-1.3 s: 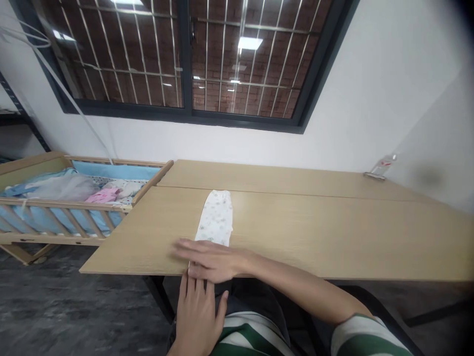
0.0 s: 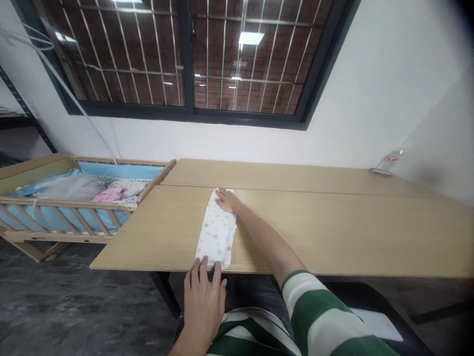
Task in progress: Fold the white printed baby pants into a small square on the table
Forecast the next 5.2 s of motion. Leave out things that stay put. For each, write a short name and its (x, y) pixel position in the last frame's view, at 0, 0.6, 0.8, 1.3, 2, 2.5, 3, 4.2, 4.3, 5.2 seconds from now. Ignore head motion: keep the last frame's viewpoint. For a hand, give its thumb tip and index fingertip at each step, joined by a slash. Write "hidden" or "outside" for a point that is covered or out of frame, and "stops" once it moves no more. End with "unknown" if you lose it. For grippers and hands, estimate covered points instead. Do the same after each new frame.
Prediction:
white printed baby pants: (217, 229) (225, 230) (225, 231) (229, 235) (238, 225) (231, 219) (233, 217) (232, 220) (232, 221) (233, 213)
left hand: (222, 279)/(219, 262) (215, 276)/(222, 266) (208, 272)/(220, 268) (212, 278)/(221, 279) (226, 206)/(227, 207) (226, 197)/(223, 197) (247, 248)/(236, 235) (223, 243)/(227, 234) (220, 239)/(224, 235) (221, 210)/(219, 214)
right hand: (217, 198)/(217, 190) (230, 214)/(225, 213) (237, 275)/(226, 260) (246, 275)/(234, 265) (252, 206)/(246, 208) (238, 198)/(235, 201) (218, 224)/(210, 210) (233, 213)/(230, 200) (236, 222)/(231, 213) (242, 208)/(242, 212)

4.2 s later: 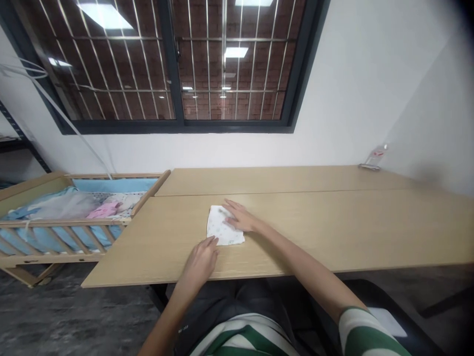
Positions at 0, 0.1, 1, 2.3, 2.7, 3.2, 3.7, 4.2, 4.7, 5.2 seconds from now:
white printed baby pants: (224, 226) (223, 227) (225, 219) (223, 217) (224, 217) (225, 214) (226, 226) stops
left hand: (216, 250)/(220, 241) (212, 247)/(217, 242) (213, 217)/(212, 221) (227, 223)/(217, 209) (225, 228)/(221, 211) (213, 218)/(215, 214) (219, 225)/(218, 224) (236, 239)/(231, 231) (238, 252)/(230, 238) (237, 252)/(227, 236)
right hand: (224, 219)/(221, 207) (228, 227)/(223, 219) (233, 214)/(234, 217) (227, 221)/(226, 209) (228, 226)/(228, 210) (235, 216)/(231, 207) (234, 211)/(239, 205) (231, 214)/(226, 206) (219, 242)/(209, 231) (224, 223)/(219, 211)

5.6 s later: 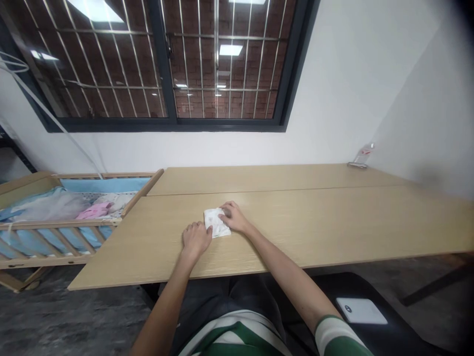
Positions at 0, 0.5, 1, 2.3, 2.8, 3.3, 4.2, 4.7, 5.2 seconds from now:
white printed baby pants: (217, 222) (170, 268) hidden (139, 332) (87, 329) (172, 255) (215, 237) (220, 229) (219, 229)
left hand: (210, 225)/(202, 228) (158, 264)/(156, 263) (133, 333)/(131, 328) (115, 306)/(115, 307) unknown
right hand: (220, 214)/(220, 207) (178, 264)/(181, 256) unknown

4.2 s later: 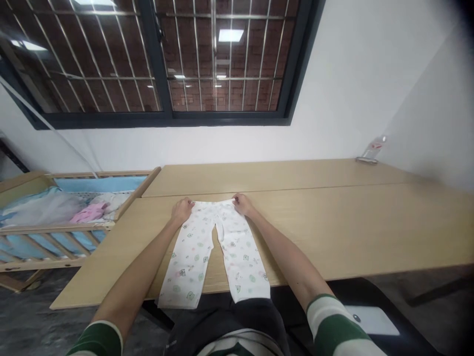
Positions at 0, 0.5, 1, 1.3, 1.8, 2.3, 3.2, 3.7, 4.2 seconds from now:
white printed baby pants: (215, 242) (219, 233) (218, 234) (219, 235) (220, 229) (215, 225) (193, 231) (195, 231) (205, 231)
left hand: (195, 203)/(191, 203) (195, 196)/(195, 198) (198, 195)/(197, 195) (218, 199)/(217, 203) (276, 263)/(266, 268) (248, 247)/(247, 270) (177, 263)/(172, 252) unknown
right hand: (235, 201)/(232, 200) (236, 193)/(233, 193) (235, 193)/(234, 191) (235, 192)/(233, 192) (234, 192)/(234, 191) (230, 186)/(232, 184) (186, 198)/(185, 195) (181, 247)/(170, 234) (202, 199)/(198, 193)

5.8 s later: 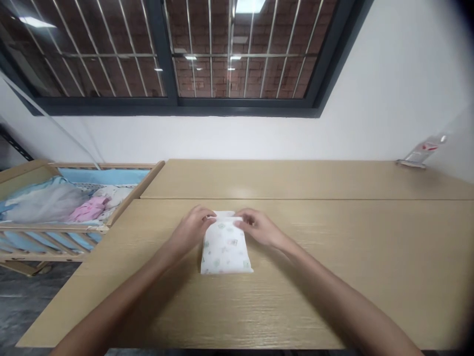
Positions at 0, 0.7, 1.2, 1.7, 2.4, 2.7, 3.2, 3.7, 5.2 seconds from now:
white printed baby pants: (225, 245) (224, 237) (224, 238) (223, 237) (224, 239) (224, 240) (221, 226) (221, 224) (225, 221)
left hand: (214, 218)/(216, 219) (230, 272)/(223, 250) (227, 280)/(217, 259) (223, 286)/(218, 260) (208, 265)/(213, 257) (206, 260)/(211, 259) (209, 225)/(211, 226) (214, 228)/(212, 227) (228, 232)/(215, 206)
right hand: (235, 222)/(234, 220) (222, 241)/(212, 222) (214, 245)/(204, 230) (220, 229)/(213, 215) (235, 217)/(229, 211) (234, 221)/(230, 221) (235, 252)/(225, 228) (235, 224)/(231, 219) (230, 234)/(230, 210)

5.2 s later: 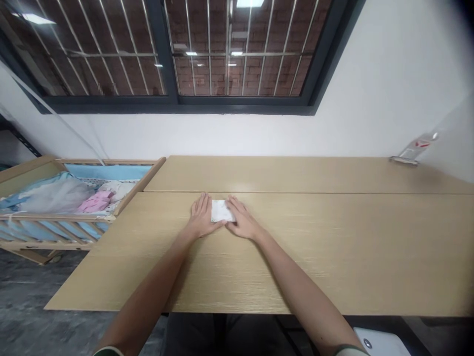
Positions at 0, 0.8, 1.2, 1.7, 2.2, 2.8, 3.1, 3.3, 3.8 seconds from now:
left hand: (224, 220)/(212, 197) (215, 206)/(216, 209) (220, 224)/(217, 214) (245, 247)/(235, 225) (252, 257)/(237, 231) (233, 227)/(228, 223) (209, 213)/(206, 217) stops
right hand: (225, 222)/(225, 201) (231, 205)/(234, 194) (231, 207)/(238, 200) (224, 216)/(215, 207) (221, 213)/(214, 206) (231, 202)/(230, 191) (239, 196)/(232, 193) (241, 196)/(234, 198) (228, 210)/(228, 200)

